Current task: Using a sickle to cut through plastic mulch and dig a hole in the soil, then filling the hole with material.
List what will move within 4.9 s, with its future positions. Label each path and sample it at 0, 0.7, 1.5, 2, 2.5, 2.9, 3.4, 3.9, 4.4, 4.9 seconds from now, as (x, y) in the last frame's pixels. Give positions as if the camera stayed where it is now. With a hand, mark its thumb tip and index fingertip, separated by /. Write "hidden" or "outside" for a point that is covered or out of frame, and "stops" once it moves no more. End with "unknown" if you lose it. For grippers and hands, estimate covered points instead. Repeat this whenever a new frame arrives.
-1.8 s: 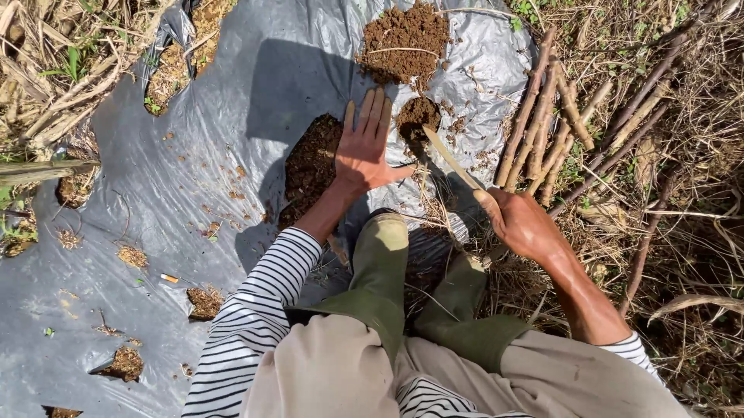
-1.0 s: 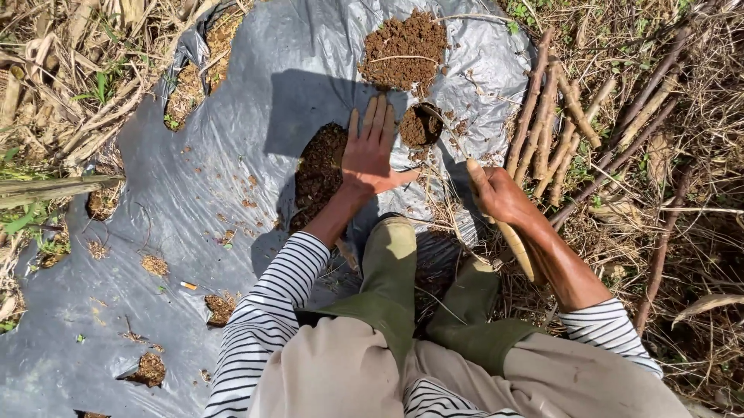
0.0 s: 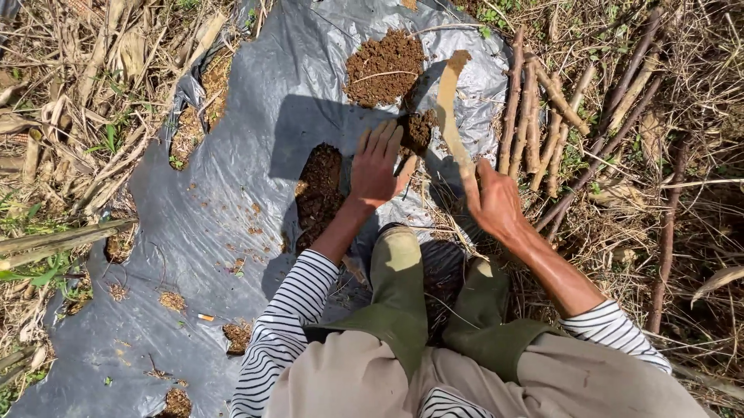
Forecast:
sickle with wooden handle: (464, 160) (468, 142) (467, 142) (462, 140) (458, 133) (472, 187) (446, 187) (457, 171) (460, 184) (457, 188)
left hand: (413, 157)/(400, 125) (430, 148)/(421, 136) (430, 144)/(425, 133) (422, 115)/(417, 127) (377, 81)/(355, 62) (398, 157)/(374, 102) (378, 141)/(371, 105) (390, 145)/(373, 108) (387, 141)/(371, 108) (409, 175)/(371, 110)
right hand: (467, 172)/(472, 181) (461, 150)/(475, 149) (464, 152)/(476, 152) (467, 149)/(474, 151) (460, 145)/(467, 158) (490, 193)/(494, 196) (457, 191)/(462, 200) (471, 179)/(474, 193) (467, 187)/(472, 200) (469, 196)/(469, 210)

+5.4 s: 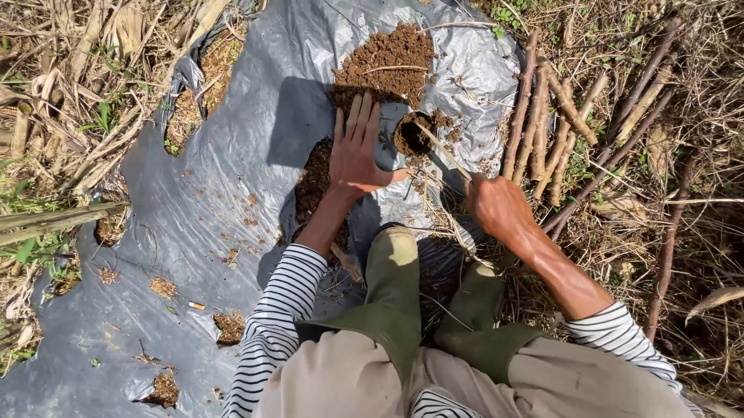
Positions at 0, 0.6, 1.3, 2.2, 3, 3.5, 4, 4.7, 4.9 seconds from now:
sickle with wooden handle: (466, 175) (459, 189) (477, 174) (492, 185) stops
short woody stem cutting: (541, 143) (541, 143) (541, 143) (551, 138) (427, 142) (431, 140) stops
left hand: (412, 164)/(378, 99) (417, 159)/(386, 104) (444, 167)/(451, 159) (425, 148)/(426, 142) (400, 147)/(394, 134) (399, 152)/(395, 142) (402, 148)/(395, 137) stops
right hand: (467, 186)/(473, 191) (472, 190)/(476, 211) (495, 182)/(504, 184) (548, 176)/(555, 167) (433, 166)/(439, 162) (426, 148)/(438, 126) (441, 143)/(451, 143) (437, 155)/(455, 145) (438, 155)/(452, 146)

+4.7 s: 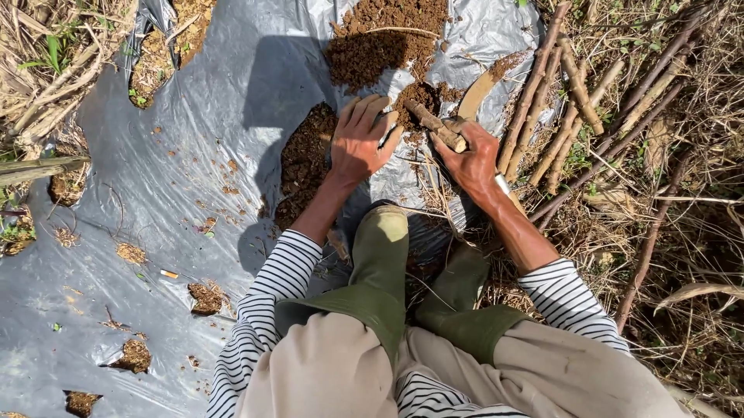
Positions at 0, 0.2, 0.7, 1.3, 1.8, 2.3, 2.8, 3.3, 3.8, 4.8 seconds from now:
pile of loose brown soil: (388, 38) (388, 38) (388, 38) (398, 21) (411, 21) (409, 29) (406, 37) (404, 50) (400, 56) (393, 56)
thin pale twig: (402, 29) (402, 29) (402, 29) (402, 29) outside outside hidden hidden hidden hidden
left hand: (401, 126)/(393, 119) (402, 125)/(395, 115) (402, 138)/(389, 126) (392, 37)/(383, 15) (404, 40)/(401, 8) (425, 40)/outside (428, 34)/outside (396, 41)/(406, 22) (397, 82)/(398, 77) (379, 112)/(395, 99)
right hand: (439, 138)/(459, 129) (439, 138)/(455, 130) (453, 172)/(469, 141) outside outside outside outside (432, 34)/(420, 14) (441, 77)/(432, 63) (415, 106)/(415, 99)

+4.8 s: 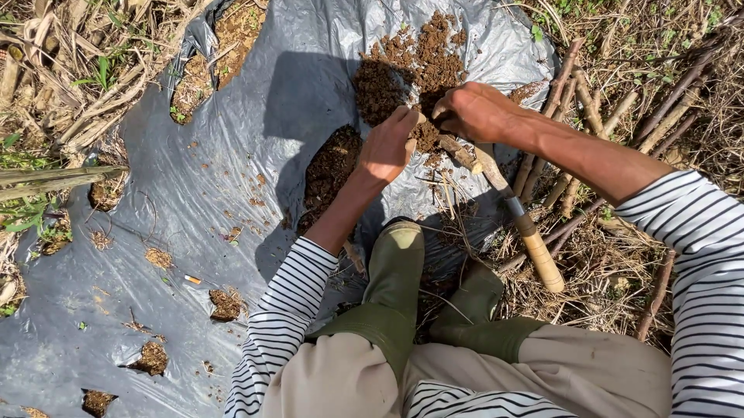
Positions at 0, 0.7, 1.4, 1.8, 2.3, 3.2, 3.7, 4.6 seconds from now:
pile of loose brown soil: (416, 81) (416, 81) (415, 77) (413, 87) (406, 92) (392, 100) (418, 110) (431, 131)
left hand: (401, 132)/(417, 121) (433, 150)/(433, 151) (430, 121)/(430, 114) (404, 99)/(384, 74) (424, 137)/(412, 167) (381, 117)/(358, 90) (406, 120)/(387, 94) (425, 122)/(392, 87)
right hand: (437, 129)/(436, 122) (450, 126)/(449, 127) (447, 42)/(447, 23) (439, 68)/(436, 51) (443, 120)/(437, 117) (376, 98)/(373, 76) (408, 102)/(407, 84) (403, 102)/(386, 78)

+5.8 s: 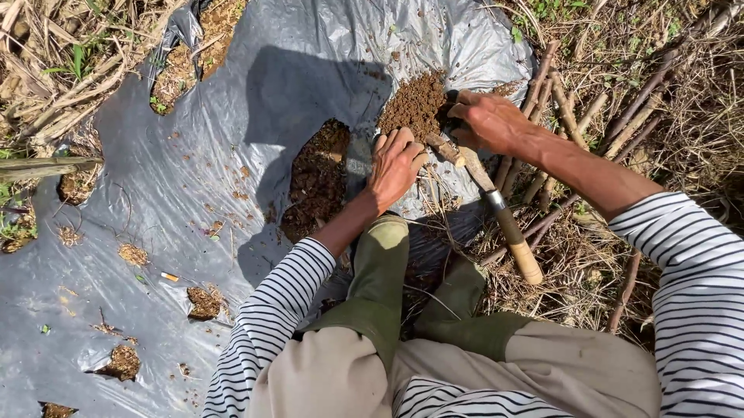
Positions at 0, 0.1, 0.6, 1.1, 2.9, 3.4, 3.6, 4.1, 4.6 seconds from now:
pile of loose brown soil: (416, 107) (416, 107) (414, 109) (413, 111) (418, 109) (413, 115) (418, 133) (418, 125) (417, 134)
left hand: (427, 153)/(423, 148) (424, 150)/(420, 147) (424, 161)/(417, 150) (423, 162)/(416, 146) (411, 163)/(410, 137) (403, 147)/(401, 137) (398, 149)/(400, 136) (369, 116)/(371, 130) (404, 147)/(397, 137)
right hand: (457, 133)/(459, 116) (454, 121)/(454, 102) (453, 137)/(453, 115) (447, 138)/(444, 125) (433, 122)/(434, 100) (422, 119)/(421, 107) (396, 114)/(391, 104) (419, 92)/(406, 74) (404, 104)/(387, 80)

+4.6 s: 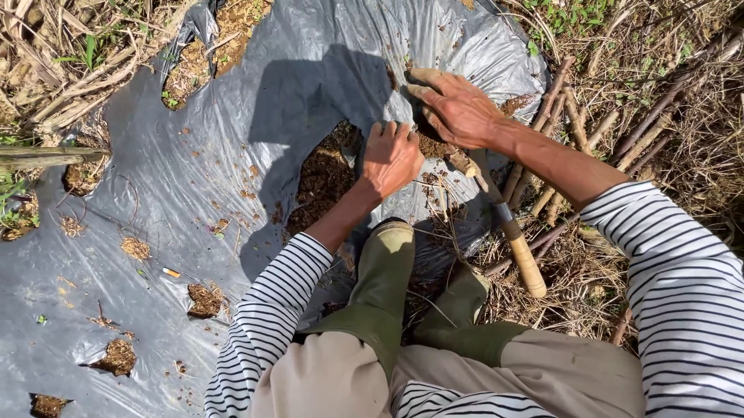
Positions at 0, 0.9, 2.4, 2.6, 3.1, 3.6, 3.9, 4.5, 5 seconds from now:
pile of loose brown soil: (434, 142) (439, 132) (440, 128) (437, 128) (428, 141) (431, 142) (430, 141) (443, 133) (443, 133)
left hand: (418, 153)/(411, 143) (398, 131)/(397, 119) (426, 104)/(426, 105) (426, 103)/(426, 105) (420, 103)/(421, 105) (427, 102)/(427, 102) (417, 105)/(418, 106) (420, 113)/(426, 110) (442, 105)/(445, 106)
right hand: (423, 112)/(407, 86) (453, 93)/(453, 90) (476, 134)/(474, 93) (460, 129)/(452, 101) (450, 139)/(438, 118) (451, 142)/(451, 131) (444, 142)/(441, 124) (491, 134)/(496, 134) (507, 185)/(510, 189)

